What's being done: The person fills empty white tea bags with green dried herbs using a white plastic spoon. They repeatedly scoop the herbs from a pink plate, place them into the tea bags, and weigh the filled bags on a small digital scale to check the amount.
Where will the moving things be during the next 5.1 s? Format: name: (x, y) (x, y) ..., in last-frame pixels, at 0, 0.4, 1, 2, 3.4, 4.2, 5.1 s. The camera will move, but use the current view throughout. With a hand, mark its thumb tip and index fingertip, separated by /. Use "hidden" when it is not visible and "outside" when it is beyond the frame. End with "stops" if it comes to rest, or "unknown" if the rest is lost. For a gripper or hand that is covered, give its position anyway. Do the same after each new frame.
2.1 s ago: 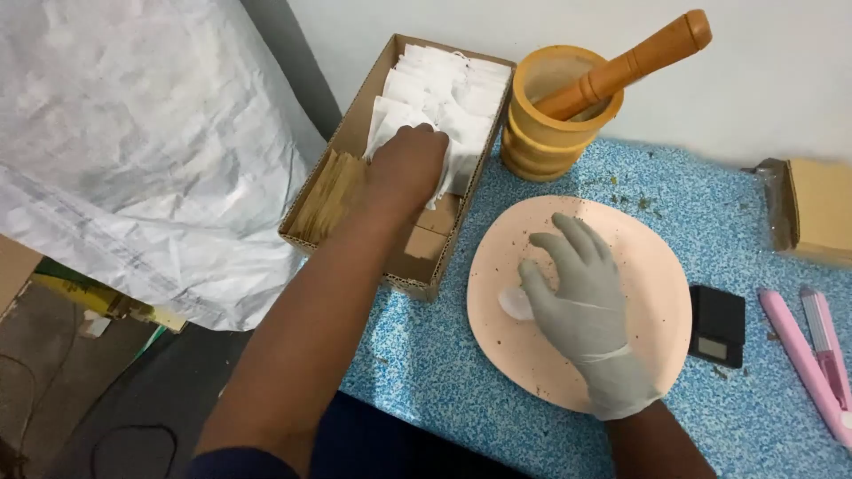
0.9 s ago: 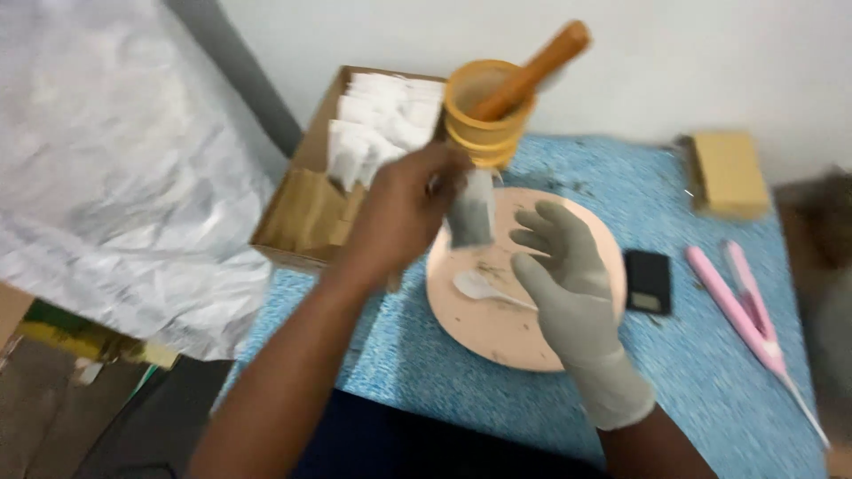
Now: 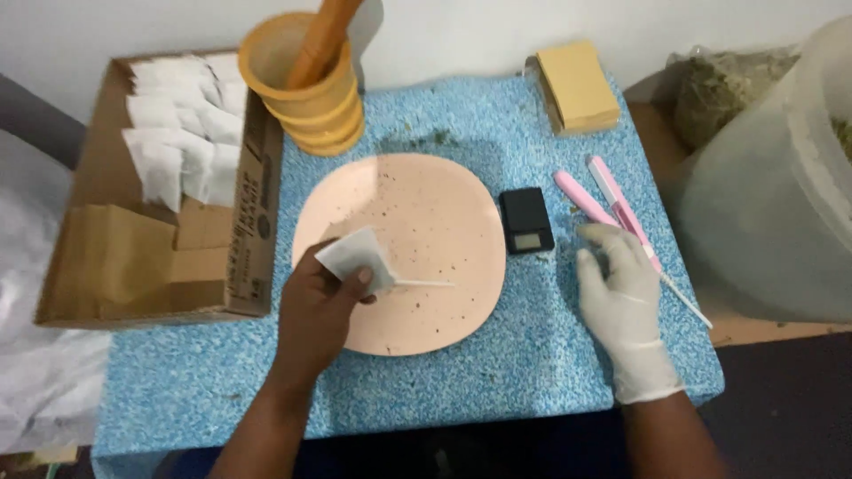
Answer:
white tea bag: (355, 259) (358, 259) (352, 258) (343, 254) (343, 252) (436, 295) (398, 295)
left hand: (363, 271)/(348, 247) (369, 276)/(348, 249) (363, 279)/(345, 252) (357, 275)/(337, 249) (357, 270)/(337, 246) (435, 316)/(429, 294) (403, 318)/(404, 288)
right hand: (583, 250)/(579, 232) (545, 262)/(548, 233) (538, 263)/(545, 237) (541, 259)/(551, 225) (497, 288)/(494, 266) (487, 291)/(475, 254) (417, 249)/(404, 221)

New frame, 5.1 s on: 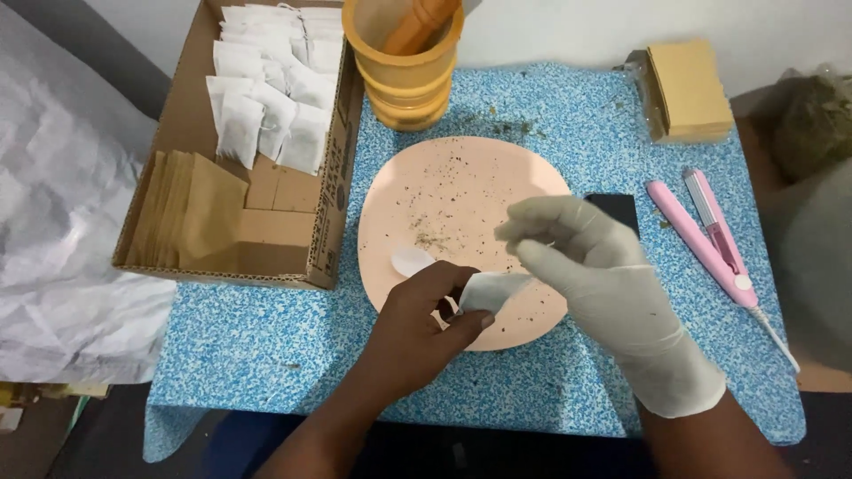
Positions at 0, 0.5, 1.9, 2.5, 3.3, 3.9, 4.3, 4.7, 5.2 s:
white tea bag: (491, 291) (488, 292) (625, 211) stops
left hand: (488, 315)/(489, 284) (485, 317)/(489, 281) (461, 279)/(443, 231) (453, 276)/(448, 238) (425, 256)/(424, 229) (413, 252)/(413, 231) stops
right hand: (523, 247)/(511, 215) (508, 255)/(506, 225) (613, 242)/(645, 210) (630, 225)/(652, 200) (681, 212)/(686, 197) (686, 213)/(689, 200) (687, 216)/(690, 204) (681, 211)/(684, 198) (665, 183)/(671, 160)

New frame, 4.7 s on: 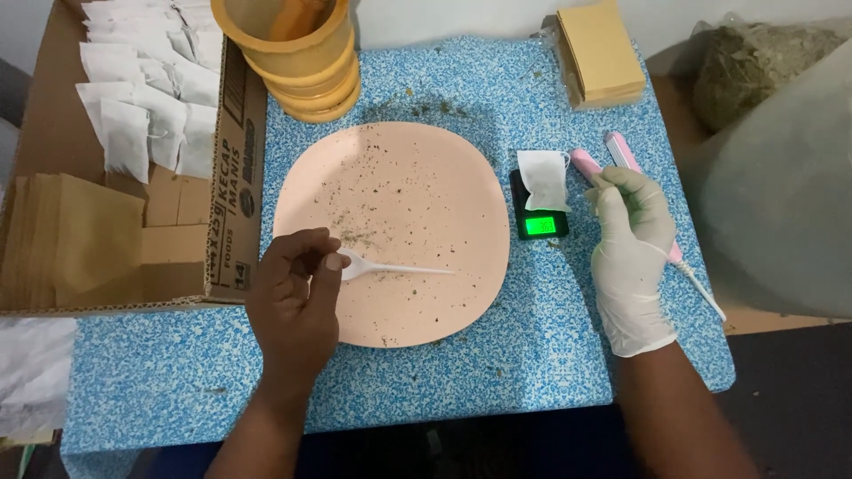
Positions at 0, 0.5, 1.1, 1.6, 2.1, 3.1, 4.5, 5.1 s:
white tea bag: (543, 180) (543, 180) (544, 180) (543, 179) (533, 183) (344, 257) (371, 273) (376, 280)
white plastic spoon: (383, 267) (383, 267) (383, 267) (383, 267) (383, 267) (399, 272) (425, 272) (433, 282)
left hand: (330, 255)/(327, 235) (327, 255)/(324, 238) (322, 256)/(322, 237) (323, 255)/(323, 235) (315, 255)/(310, 233) (315, 257)/(321, 250) (338, 278)/(357, 256) (374, 303)/(371, 244)
right hand: (595, 179)/(596, 166) (578, 151)/(581, 128) (550, 150)/(537, 142) (548, 153)/(534, 143) (564, 160)/(540, 155) (380, 278)/(392, 255) (469, 274)/(451, 272) (468, 290)/(451, 276)

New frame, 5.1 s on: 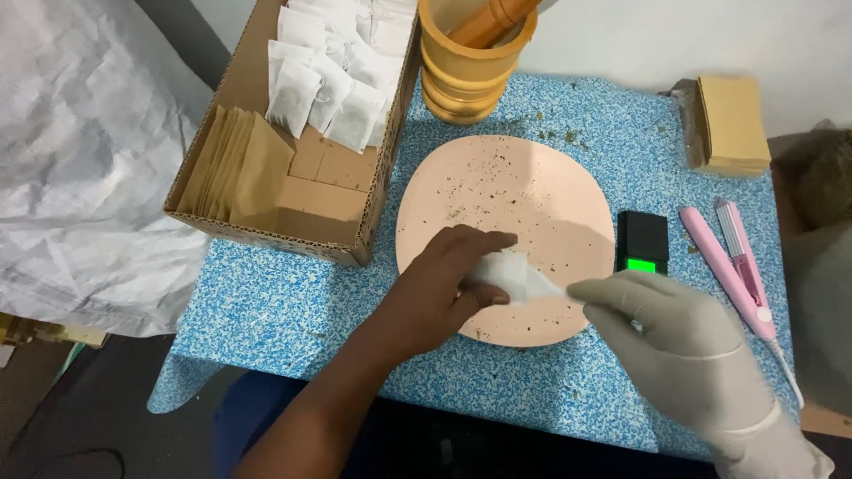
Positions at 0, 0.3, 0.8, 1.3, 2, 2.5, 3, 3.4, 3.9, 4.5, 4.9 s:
white tea bag: (501, 275) (501, 261) (500, 252) (509, 253) (505, 255) (501, 260) (505, 254) (508, 260) (499, 260) (497, 263) (494, 252)
white plastic spoon: (559, 290) (576, 274) (571, 264) (563, 271) (554, 272) (547, 279) (549, 273) (550, 282) (544, 281) (537, 282) (545, 273)
left hand: (502, 294)/(511, 241) (492, 291)/(499, 239) (495, 280)/(490, 237) (493, 281)/(499, 234) (488, 272)/(492, 225) (481, 273)/(492, 220) (486, 271)/(498, 229) (489, 278)/(499, 232) (483, 267)/(489, 226) (480, 261)/(494, 231) (478, 256)/(485, 223)
right hand: (595, 306)/(577, 290) (606, 298)/(601, 279) (602, 288)/(595, 273) (589, 291)/(576, 277) (583, 293)/(571, 277) (572, 303)/(560, 285) (571, 294)/(562, 275) (570, 299)/(560, 283) (570, 297)/(557, 284) (560, 298)/(549, 280) (568, 290)/(560, 274)

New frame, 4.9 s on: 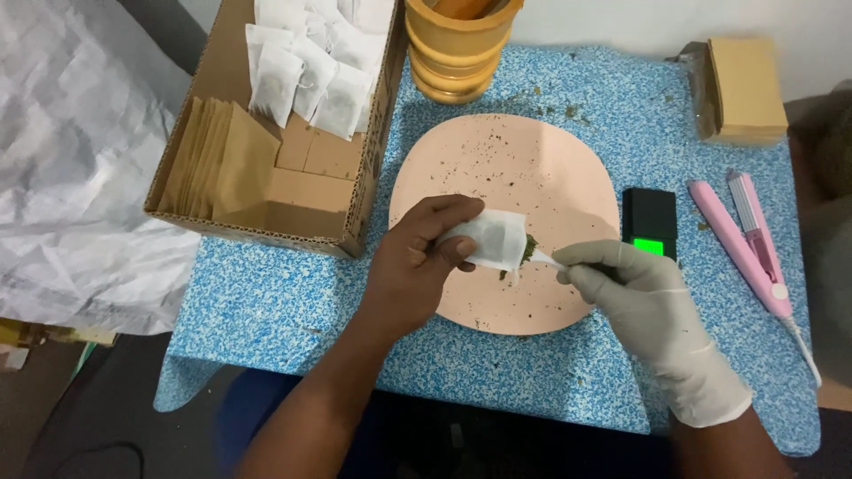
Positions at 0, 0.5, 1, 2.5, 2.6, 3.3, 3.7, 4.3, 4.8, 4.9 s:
white tea bag: (487, 238) (475, 221) (464, 206) (498, 229) (501, 236) (490, 225) (462, 212) (477, 228) (484, 240) (490, 237)
white plastic spoon: (543, 257) (567, 244) (541, 234) (510, 198) (510, 198) (510, 198) (540, 236) (596, 207) (562, 248) (561, 244)
left hand: (471, 243)/(478, 207) (455, 228)/(461, 196) (444, 218)/(435, 177) (501, 263)/(497, 234) (506, 268)/(497, 236) (482, 244)/(484, 226) (446, 215)/(445, 192) (457, 228)/(465, 225) (467, 237)/(482, 212) (473, 251)/(488, 204)
right hand: (568, 274)/(560, 257) (599, 267)/(588, 247) (580, 251)/(565, 253) (546, 236)/(559, 177) (538, 243)/(545, 191) (588, 229)/(599, 188) (566, 253)/(574, 255) (658, 258)/(655, 224) (637, 274)/(616, 259) (632, 269)/(614, 254)

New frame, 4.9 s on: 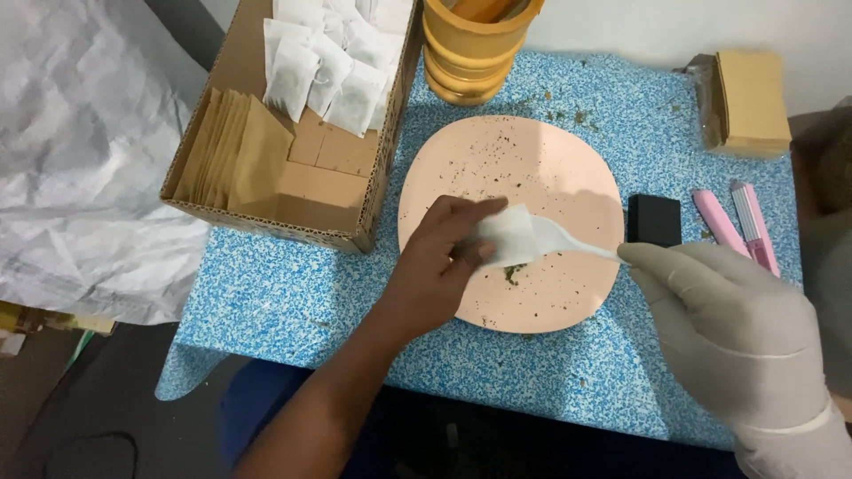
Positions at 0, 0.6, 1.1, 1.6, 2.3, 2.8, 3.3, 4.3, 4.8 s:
white tea bag: (502, 237) (511, 238) (508, 243) (499, 246) (495, 250) (495, 246) (484, 228) (480, 209) (522, 234)
white plastic spoon: (575, 245) (568, 250) (561, 254) (549, 262) (545, 268) (545, 264) (560, 262) (541, 237) (527, 223)
left hand: (485, 250)/(502, 204) (491, 251)/(486, 218) (502, 261)/(496, 210) (490, 246)/(487, 206) (479, 230)/(484, 207) (478, 230)/(481, 203) (454, 214)/(456, 193) (465, 225)/(455, 200) (517, 274)/(487, 235)
right hand: (642, 273)/(625, 257) (634, 274)/(617, 259) (614, 279)/(607, 259) (599, 290)/(589, 270) (594, 292)/(578, 272) (591, 290)/(574, 269) (611, 293)/(601, 273) (571, 257)/(569, 251) (540, 255)/(549, 230)

